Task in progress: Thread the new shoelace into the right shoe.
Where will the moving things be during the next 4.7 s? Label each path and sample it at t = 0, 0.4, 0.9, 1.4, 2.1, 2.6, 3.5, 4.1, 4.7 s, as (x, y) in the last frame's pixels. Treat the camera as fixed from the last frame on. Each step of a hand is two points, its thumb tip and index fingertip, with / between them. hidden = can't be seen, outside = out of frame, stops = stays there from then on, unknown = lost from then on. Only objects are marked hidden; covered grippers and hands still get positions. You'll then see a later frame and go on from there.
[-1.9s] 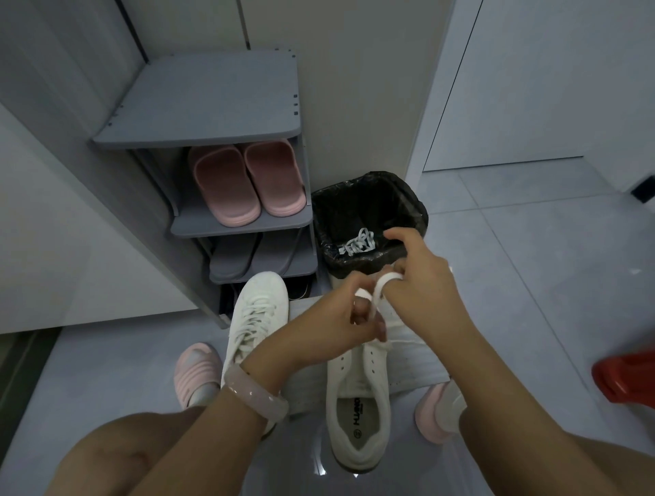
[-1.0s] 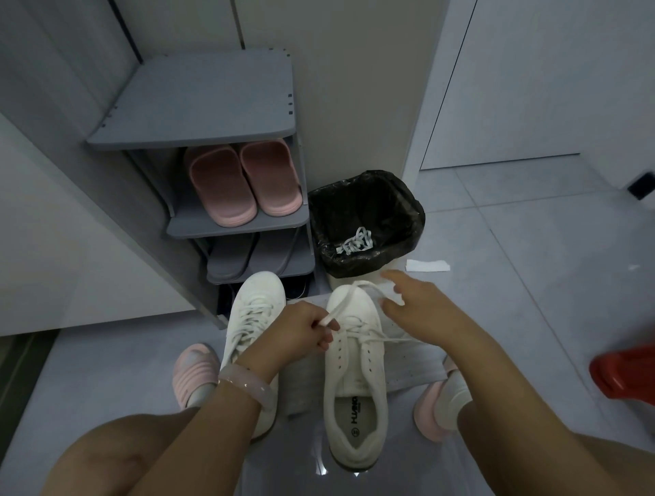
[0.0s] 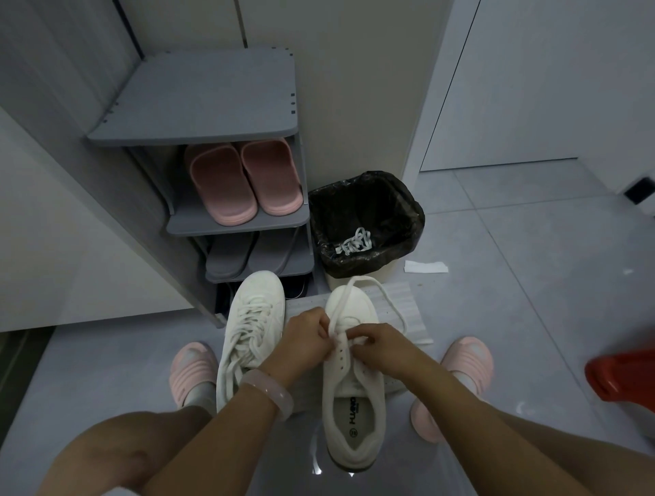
white shoelace being threaded: (350, 305) (349, 307) (383, 313) (349, 336) (372, 327) (385, 309) (358, 335) (355, 334) (389, 332)
left hand: (330, 338)/(329, 334) (352, 353)/(333, 333) (339, 343)/(326, 327) (347, 337)/(337, 328) (342, 338)/(340, 331) (345, 329)/(351, 326) (335, 327)/(346, 328) (347, 354)/(335, 343) (378, 345)/(377, 311)
right hand: (349, 344)/(337, 335) (343, 345)/(339, 348) (498, 252)/(496, 251) (349, 339)/(349, 324) (438, 268)/(433, 272) (448, 257)/(443, 262) (373, 341)/(348, 330) (377, 338)/(381, 341) (407, 233)/(400, 215)

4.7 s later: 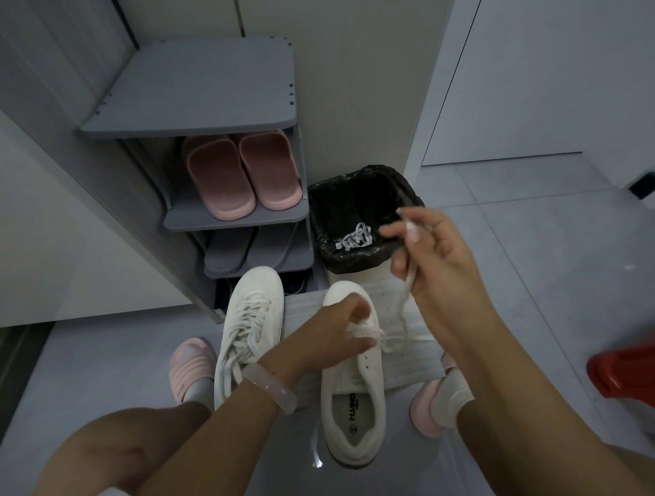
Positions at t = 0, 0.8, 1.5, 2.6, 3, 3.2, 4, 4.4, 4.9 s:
white shoelace being threaded: (389, 329) (420, 319) (458, 301) (358, 328) (360, 329) (358, 328) (356, 327) (353, 324) (341, 332)
left hand: (378, 341)/(377, 308) (365, 326)/(367, 319) (390, 349)/(371, 346) (354, 344)/(360, 346) (359, 342)/(366, 332) (360, 341)/(366, 333) (363, 346)/(365, 355) (351, 338)/(361, 344) (315, 289)/(317, 303)
right hand: (408, 227)/(401, 210) (513, 205)/(520, 197) (628, 156)/(646, 155) (379, 336)/(378, 345) (385, 335)/(376, 338) (382, 335)/(373, 334) (364, 339)/(364, 339) (356, 353)/(361, 306) (352, 354)/(366, 303)

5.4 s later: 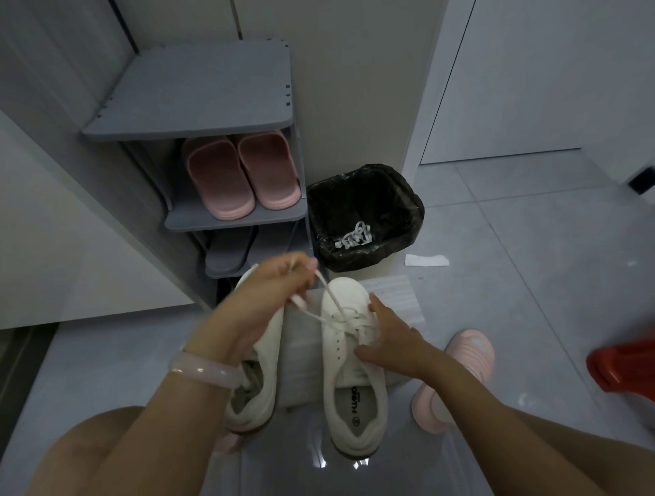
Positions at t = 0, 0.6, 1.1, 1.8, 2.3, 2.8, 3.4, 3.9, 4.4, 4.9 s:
white shoelace being threaded: (338, 314) (355, 325) (357, 329) (341, 320) (367, 298) (348, 318) (369, 306) (369, 306) (343, 323) (341, 325)
left hand: (317, 265)/(316, 287) (343, 311)/(332, 323) (353, 335)/(338, 340) (338, 295)/(330, 315) (320, 333)/(329, 313) (342, 309)/(346, 320) (318, 300)/(315, 311) (332, 321)/(331, 337) (327, 339)/(331, 342) (338, 337)/(327, 336)
right hand: (350, 349)/(368, 292) (377, 326)/(383, 332) (383, 326)/(377, 330) (347, 353)/(354, 306) (435, 246)/(424, 247) (350, 328)/(342, 304) (430, 238)/(435, 212) (419, 250)/(412, 234) (359, 335)/(362, 349) (340, 342)/(333, 341)

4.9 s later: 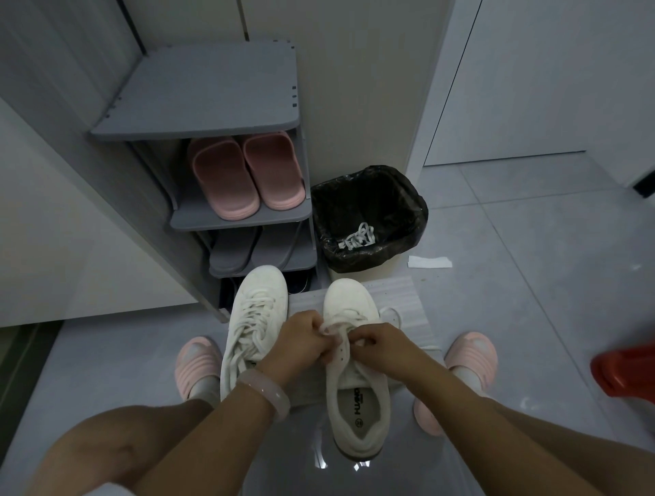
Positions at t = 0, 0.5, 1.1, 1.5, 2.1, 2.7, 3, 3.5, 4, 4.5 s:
white shoelace being threaded: (345, 325) (352, 326) (345, 326) (365, 325) (347, 327) (367, 326) (371, 317) (374, 316) (390, 301) (361, 308)
left hand: (341, 337)/(330, 337) (343, 344)/(330, 327) (342, 343)/(331, 330) (339, 342)/(332, 332) (338, 342)/(335, 335) (359, 342)/(361, 322) (382, 348)/(371, 347) (321, 279)/(330, 275) (400, 319)/(407, 328) (326, 273)/(331, 288)
right hand: (344, 342)/(337, 341) (400, 304)/(393, 307) (343, 336)/(347, 330) (452, 268)/(449, 262) (360, 324)/(364, 321) (372, 292)/(376, 299) (374, 288)/(373, 295) (451, 243)/(454, 230) (393, 248)/(391, 240) (447, 264)/(438, 268)

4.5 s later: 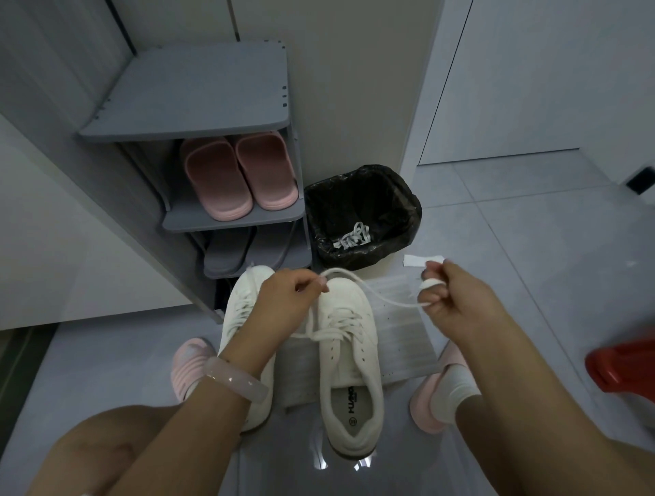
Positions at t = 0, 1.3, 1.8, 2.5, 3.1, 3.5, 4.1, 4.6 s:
white shoelace being threaded: (353, 307) (350, 322) (350, 321) (347, 323) (337, 320) (328, 333) (356, 326) (354, 327)
left hand: (318, 273)/(323, 288) (350, 348)/(361, 340) (352, 348)/(360, 342) (330, 310)/(343, 320) (331, 281)/(335, 299) (301, 300)/(294, 305) (349, 336)/(346, 330) (353, 331)/(347, 340)
right hand: (439, 262)/(429, 266) (373, 339)/(365, 341) (369, 342)/(366, 339) (354, 374)/(347, 322) (348, 372)/(352, 311) (350, 354)/(353, 326) (365, 327)/(366, 332) (367, 332)/(359, 316)

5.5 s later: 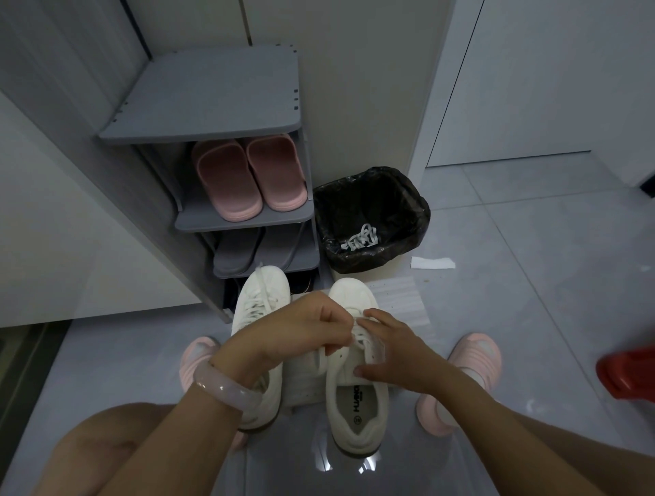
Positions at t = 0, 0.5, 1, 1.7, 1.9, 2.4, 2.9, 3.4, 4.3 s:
white shoelace being threaded: (354, 325) (351, 314) (363, 335) (375, 309) (367, 310) (351, 321) (357, 316) (358, 317) (370, 331)
left hand: (355, 339)/(332, 353) (342, 286)/(355, 266) (330, 304)/(331, 306) (336, 321)/(330, 334) (335, 331)/(337, 339) (325, 339)/(331, 341) (330, 331)/(339, 332) (340, 336)/(339, 340) (338, 349)/(332, 324)
right hand: (349, 371)/(354, 311) (374, 299)/(368, 309) (412, 316)/(419, 303) (431, 260)/(415, 248) (402, 258)/(390, 240) (370, 311)/(362, 307) (355, 348)/(342, 350) (352, 349)/(341, 350) (436, 282)/(425, 281)

